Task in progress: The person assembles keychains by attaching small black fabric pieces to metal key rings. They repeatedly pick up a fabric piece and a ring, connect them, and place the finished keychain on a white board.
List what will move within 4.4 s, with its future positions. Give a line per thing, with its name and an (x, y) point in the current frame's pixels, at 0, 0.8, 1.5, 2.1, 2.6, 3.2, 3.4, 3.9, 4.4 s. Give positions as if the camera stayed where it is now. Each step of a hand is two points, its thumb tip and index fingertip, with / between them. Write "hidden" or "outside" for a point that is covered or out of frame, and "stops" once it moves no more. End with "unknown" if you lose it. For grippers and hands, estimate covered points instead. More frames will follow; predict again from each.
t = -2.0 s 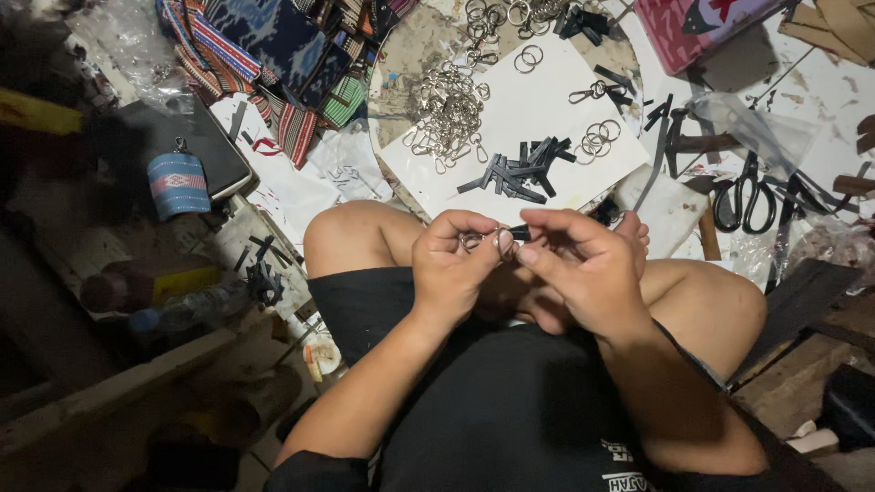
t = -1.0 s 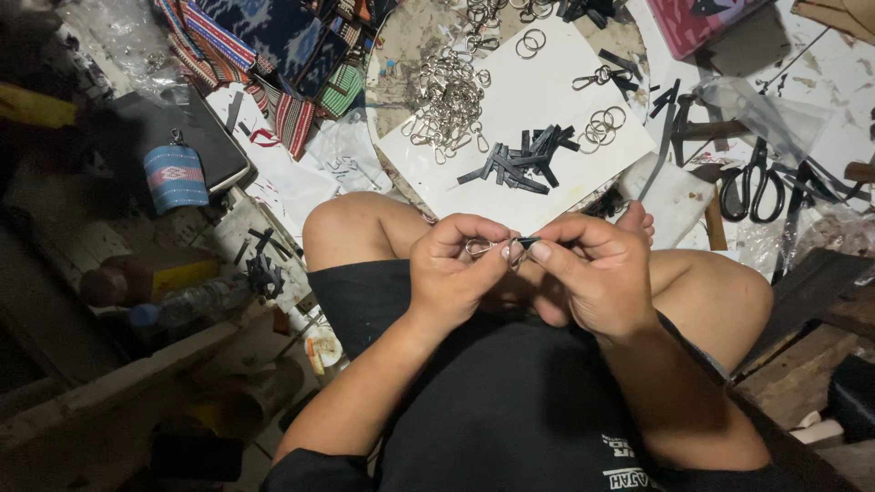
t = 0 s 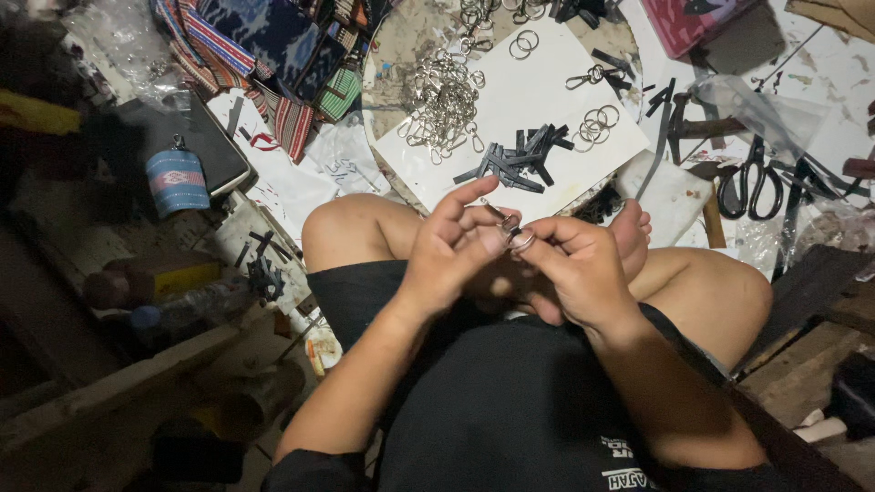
left hand: (500, 241)/(490, 180) (502, 221)/(490, 167) (504, 211)/(509, 197) (493, 207)/(504, 198) (505, 215)/(516, 203) (520, 238)/(510, 198) (530, 243)/(489, 167) (520, 242)/(488, 177) (512, 244)/(501, 193)
right hand: (519, 236)/(520, 237) (514, 238)/(516, 236) (502, 242)/(504, 240) (513, 235)/(515, 233) (513, 239)/(516, 236) (516, 253)/(520, 248) (524, 244)/(534, 249) (514, 246)/(521, 253) (522, 255)/(528, 257)

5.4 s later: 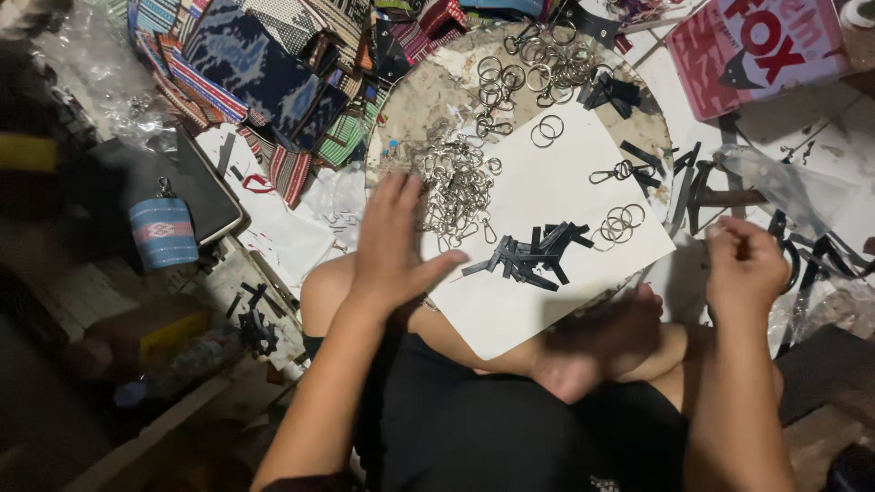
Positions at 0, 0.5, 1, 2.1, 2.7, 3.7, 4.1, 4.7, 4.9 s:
left hand: (465, 255)/(416, 176) (490, 199)/(478, 177) (484, 148)/(490, 127) (363, 279)/(351, 262) (475, 290)/(469, 272) (492, 264)/(493, 238) (493, 267)/(492, 240) (486, 268)/(486, 247) (475, 262)/(476, 249)
right hand: (721, 230)/(725, 222) (606, 245)/(607, 237) (619, 255)/(618, 244) (575, 285)/(573, 278) (519, 261)/(516, 250) (509, 260)/(515, 268) (507, 258)/(512, 269) (536, 249)/(530, 243) (525, 257)/(519, 244)

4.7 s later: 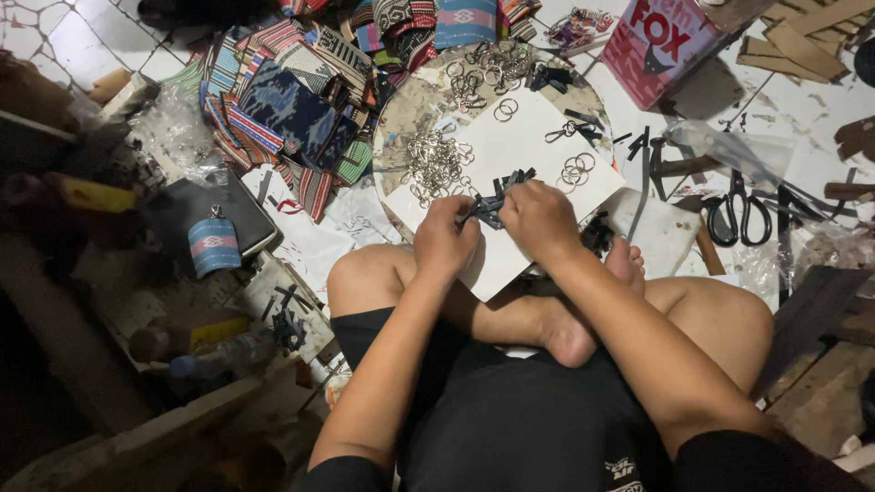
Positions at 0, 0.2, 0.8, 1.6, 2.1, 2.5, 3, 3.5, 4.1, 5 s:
small black fabric strip: (465, 216) (455, 212) (490, 224) (526, 237) (548, 247) (545, 239) (528, 249) (529, 250) (518, 260) (522, 267)
silver swivel clasp: hidden hidden hidden hidden hidden (416, 178) (511, 239) (514, 247) (505, 259) (489, 266)
left hand: (474, 221)/(473, 205) (464, 216)/(463, 206) (488, 232)/(489, 221) (431, 214)/(427, 199) (409, 185)/(402, 179) (415, 182)/(413, 169) (501, 238)/(508, 225) (505, 243)/(515, 234) (514, 256)/(522, 247) (512, 271)/(501, 259)
right hand: (512, 199)/(508, 197) (504, 206)/(498, 196) (495, 220)/(490, 212) (545, 244)/(540, 232) (564, 250)/(564, 240) (560, 243)/(558, 229) (541, 250)/(540, 235) (539, 259)/(540, 242) (533, 268)/(538, 253) (525, 284)/(534, 268)

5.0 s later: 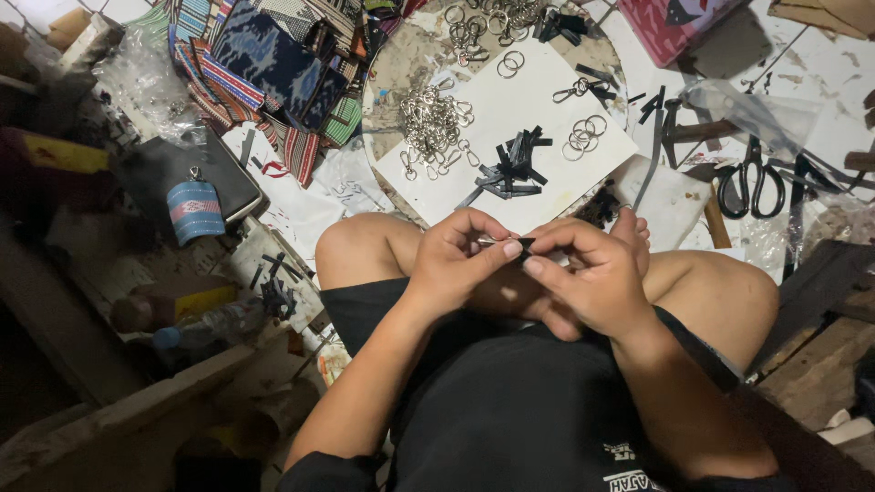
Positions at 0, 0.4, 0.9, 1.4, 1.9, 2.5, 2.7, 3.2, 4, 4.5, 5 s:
small black fabric strip: (525, 245) (523, 254) (521, 254) (523, 250) (514, 247) (446, 239) (425, 249) (417, 251) (409, 297) (383, 330) (362, 360)
silver swivel clasp: (489, 242) (494, 242) (491, 245) (486, 243) (477, 243) (419, 240) (397, 252) (392, 257) hidden hidden hidden
left hand: (514, 248)/(503, 234) (513, 253)/(509, 230) (508, 251)/(515, 242) (508, 249)/(501, 230) (501, 248)/(491, 231) (435, 238)/(431, 224) (414, 247)/(411, 236) (405, 251)/(403, 241) (398, 301)/(398, 290) (373, 327)/(373, 315) (342, 370)/(340, 353)
right hand: (528, 263)/(539, 246) (532, 261)/(536, 258) (532, 263)/(539, 261) (529, 259)/(537, 253) (515, 259)/(525, 254) (508, 179)/(515, 164) (517, 105)/(518, 80) (514, 94)/(520, 100) (524, 109)/(507, 105) (613, 106)/(612, 102) (718, 209)/(719, 201)

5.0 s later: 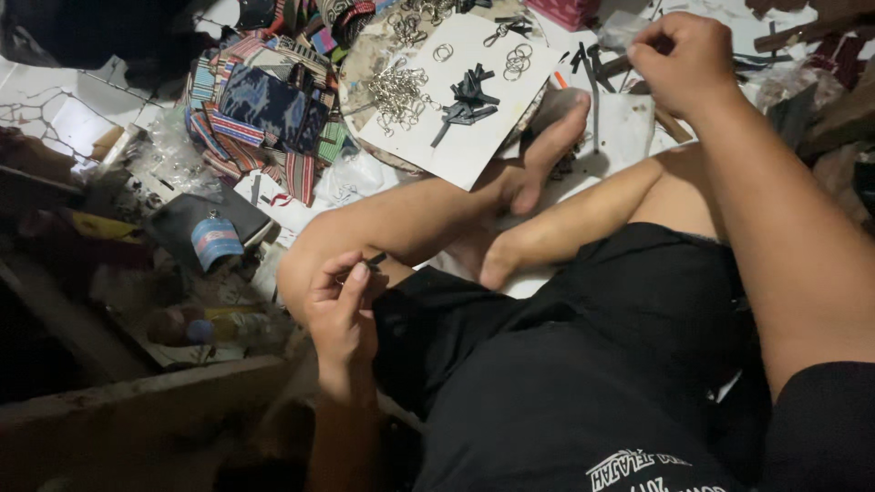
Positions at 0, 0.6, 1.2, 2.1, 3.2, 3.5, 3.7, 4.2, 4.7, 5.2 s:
small black fabric strip: (376, 260) (383, 241) (364, 227) (486, 43) (488, 64) (493, 57) (496, 60) (498, 64) (502, 68) (486, 52)
silver swivel clasp: hidden hidden hidden (469, 64) (472, 79) (473, 83) (473, 83) (476, 84) (479, 87) (461, 56)
silver split key ring: (446, 51) (446, 51) (456, 55) (493, 49) (485, 95) (490, 95) (493, 89) (497, 93) (501, 94) (480, 73)
left hand: (359, 268)/(355, 258) (378, 244)/(370, 240) (359, 232)/(350, 230) (478, 62)/(462, 66) (484, 70)/(468, 78) (494, 73)/(473, 79) (494, 72)/(473, 79) (497, 74)/(475, 81) (501, 80)/(484, 81) (490, 60)/(452, 58)
right hand: (637, 47)/(636, 43) (466, 65)/(460, 58) (457, 45)/(459, 40) (499, 33)/(505, 16) (507, 21)/(504, 7) (499, 54)/(492, 41) (503, 60)/(496, 50) (505, 64)/(502, 58) (502, 59)/(507, 61) (496, 46)/(496, 49)

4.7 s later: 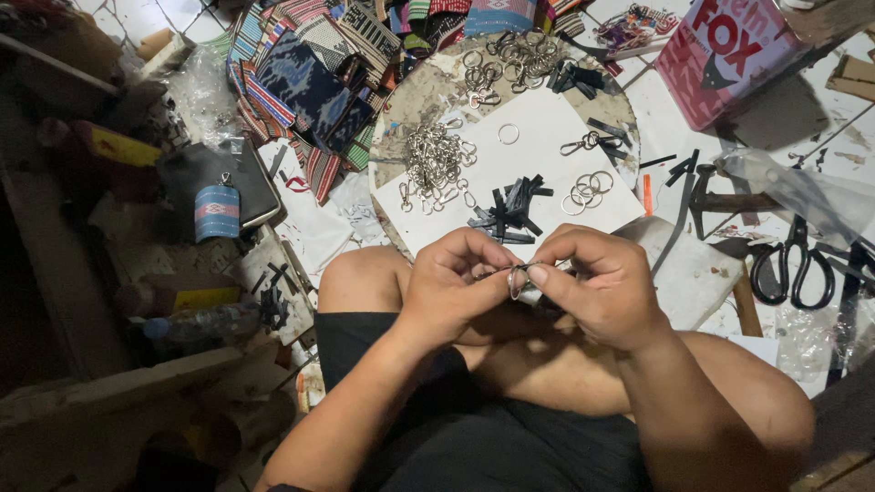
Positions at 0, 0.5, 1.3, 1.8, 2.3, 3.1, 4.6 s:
small black fabric strip: (526, 268) (520, 231) (511, 243) (508, 242) (510, 233) (519, 229) (600, 343)
silver swivel clasp: (492, 271) (489, 223) (488, 222) (497, 220) (501, 218) (517, 221) (576, 340)
silver split key ring: (518, 282) (512, 235) (501, 241) (498, 232) (505, 221) (520, 221) (585, 340)
left hand: (521, 279)/(503, 263) (514, 259)/(487, 201) (498, 225)/(501, 202) (481, 209)/(493, 204) (500, 230)/(487, 217) (506, 229)/(503, 218) (580, 342)/(580, 338)
right hand: (527, 268)/(533, 268) (534, 234)/(534, 235) (506, 256)/(506, 256) (508, 245)/(509, 248) (514, 238)/(512, 240) (521, 233)/(521, 238) (700, 194)/(703, 185)

